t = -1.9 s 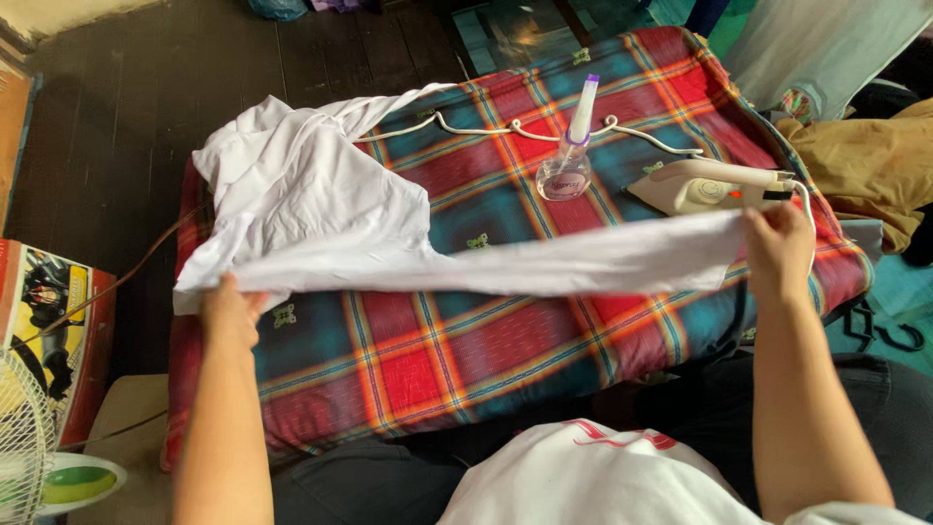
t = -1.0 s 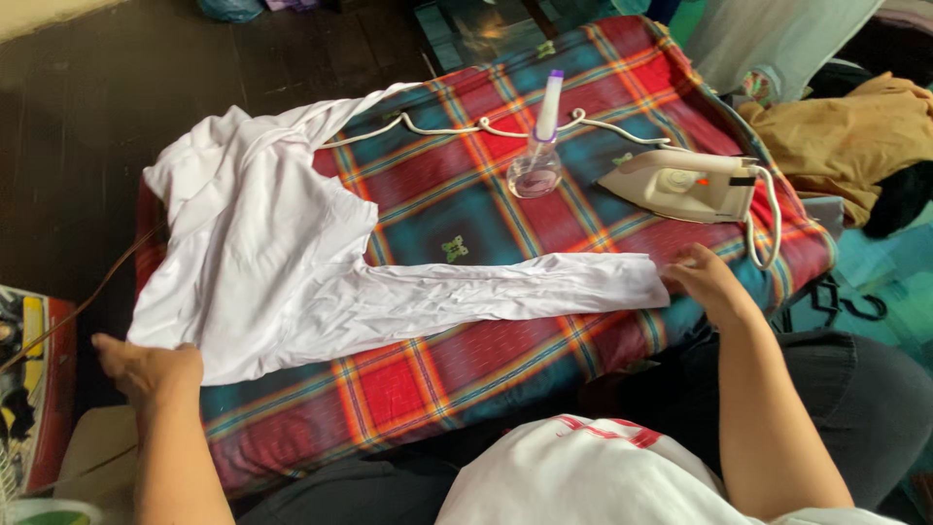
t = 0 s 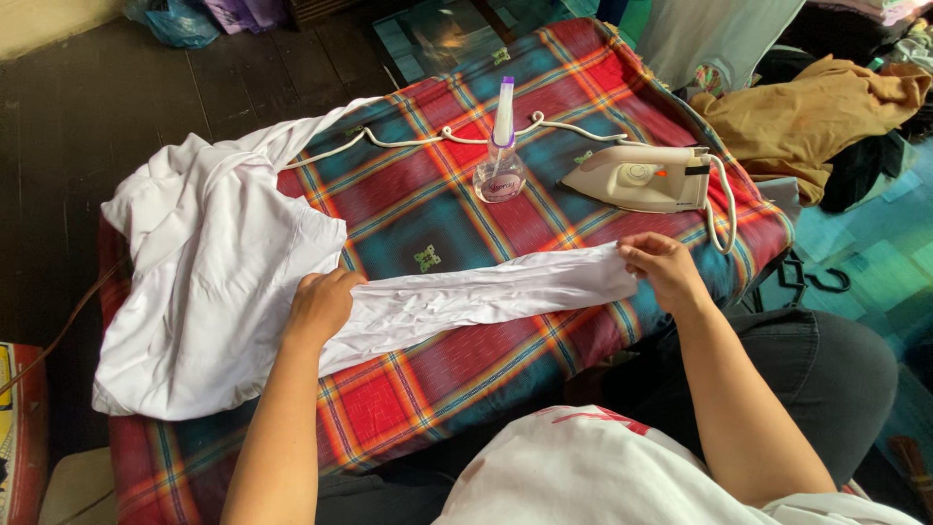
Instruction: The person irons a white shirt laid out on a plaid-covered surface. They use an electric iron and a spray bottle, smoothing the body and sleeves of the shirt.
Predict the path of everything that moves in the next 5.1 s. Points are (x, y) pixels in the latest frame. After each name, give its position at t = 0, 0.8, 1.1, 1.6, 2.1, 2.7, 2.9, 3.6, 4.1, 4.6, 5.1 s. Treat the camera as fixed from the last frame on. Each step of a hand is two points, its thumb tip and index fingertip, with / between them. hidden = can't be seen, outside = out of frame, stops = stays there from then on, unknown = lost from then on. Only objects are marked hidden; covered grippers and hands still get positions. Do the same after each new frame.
white long-sleeved shirt: (262, 277) (247, 279) (250, 277) (254, 280) (255, 281) (253, 283) (249, 285) (238, 281) (227, 289) (228, 292) (217, 302)
cream electric iron: (641, 178) (641, 178) (641, 178) (641, 178) (641, 178) (628, 208) (627, 276) (585, 273) (489, 287) (417, 293) (365, 289)
left hand: (343, 287)/(361, 281) (328, 284)/(328, 287) (339, 283)/(337, 286) (337, 276)/(331, 276) (334, 276)/(331, 277) (333, 282)/(330, 281) (332, 280)/(327, 279) (315, 268)/(312, 269) (312, 273)/(310, 275) (315, 273)/(313, 276) (278, 256)/(283, 251)
right hand: (624, 249)/(622, 244) (672, 291)/(676, 292) (630, 280)/(634, 271) (619, 260)/(628, 249) (612, 252)/(622, 236) (620, 209)/(644, 189) (615, 278)/(642, 249) (573, 279)/(607, 254) (480, 289)/(511, 264) (406, 296)/(440, 269) (343, 289)/(378, 261)

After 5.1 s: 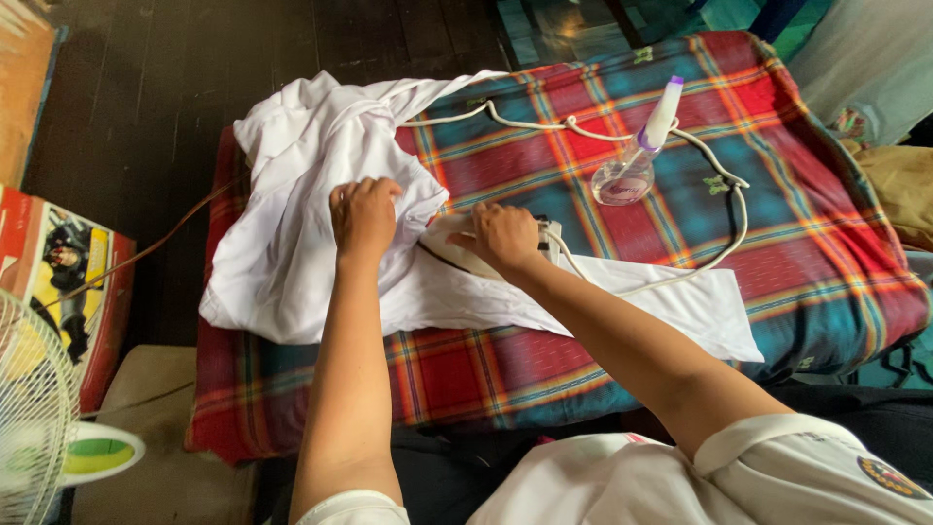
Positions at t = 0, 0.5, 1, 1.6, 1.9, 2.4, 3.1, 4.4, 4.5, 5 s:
white long-sleeved shirt: (328, 226) (361, 232) (361, 232) (361, 232) (361, 232) (361, 232) (368, 224) stops
cream electric iron: (481, 245) (508, 301) (540, 286) (593, 338) (611, 283) (635, 336) (745, 297) (659, 297) (693, 308) (726, 316)
left hand: (391, 195)/(397, 191) (383, 166)/(386, 155) (419, 325)/(418, 307) (416, 338)/(409, 329) (409, 332)/(399, 331) (403, 329)/(404, 329) (419, 311)/(428, 321) (424, 320)/(432, 321) stops
right hand: (447, 241)/(484, 221) (482, 302)/(519, 282) (511, 289)/(549, 264) (569, 343)/(607, 320) (588, 282)/(628, 260) (616, 341)/(656, 321) (730, 302)/(767, 276) (635, 295)/(681, 276) (666, 300)/(716, 286) (700, 313)/(753, 305)

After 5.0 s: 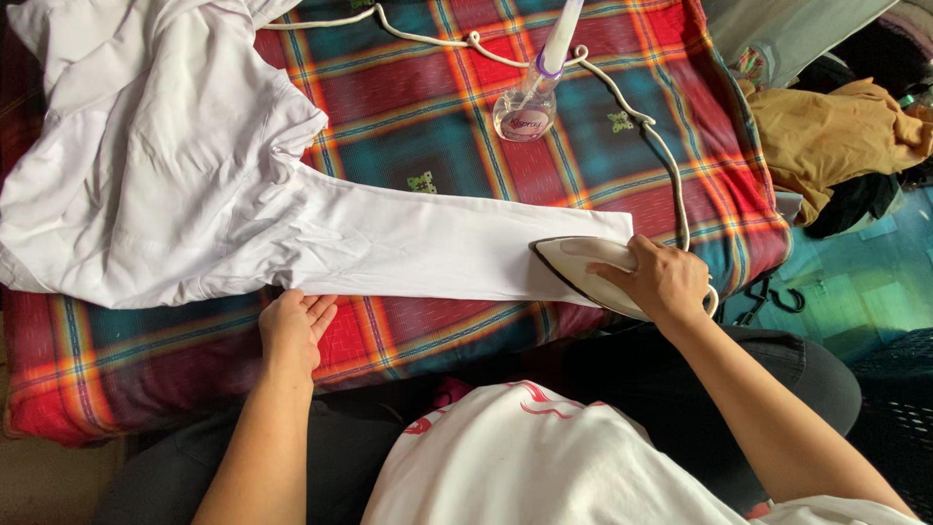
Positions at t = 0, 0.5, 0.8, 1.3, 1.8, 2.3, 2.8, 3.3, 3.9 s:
cream electric iron: (612, 276) (539, 284) (550, 271) (589, 270) (593, 279) (603, 282) (636, 256) (636, 242) (639, 225)
left hand: (299, 291)/(313, 286) (294, 291)/(308, 285) (282, 281)/(281, 291) (516, 325)/(516, 316) (496, 304)/(507, 311) (497, 308)/(506, 319) (534, 217)/(530, 217) (531, 213)/(524, 214) (519, 219)/(514, 216)
right hand: (589, 273)/(637, 264) (515, 292)/(559, 272) (530, 273)/(574, 252) (572, 275)/(614, 254) (579, 282)/(616, 258) (592, 288)/(625, 262) (627, 263)/(656, 236) (627, 248)/(653, 222) (628, 236)/(647, 203)

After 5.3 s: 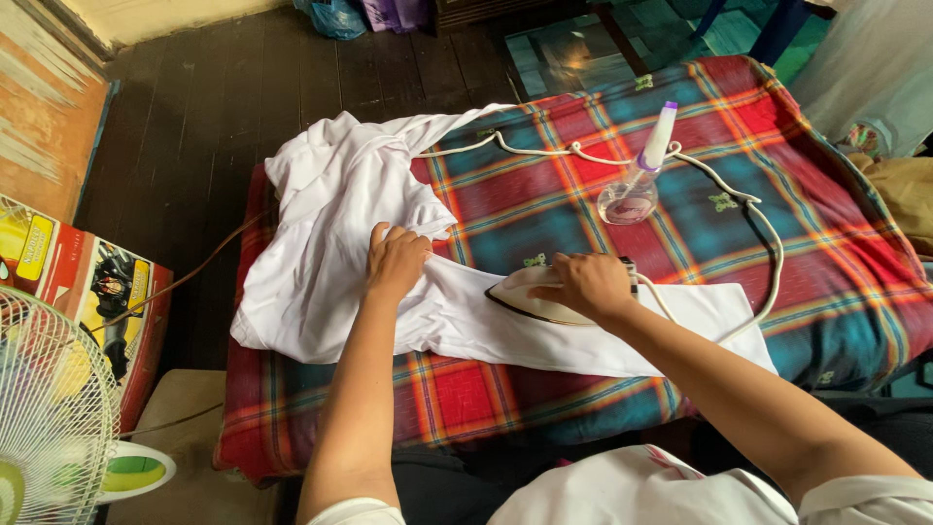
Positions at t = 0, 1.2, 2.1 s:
white long-sleeved shirt: (362, 248) (358, 269) (368, 267)
cream electric iron: (557, 293) (488, 279) (506, 282)
left hand: (426, 251)/(425, 252) (383, 371)/(374, 371) (315, 353)/(324, 362)
right hand: (530, 296)/(564, 276) (452, 276)/(492, 259) (455, 373)/(456, 367)

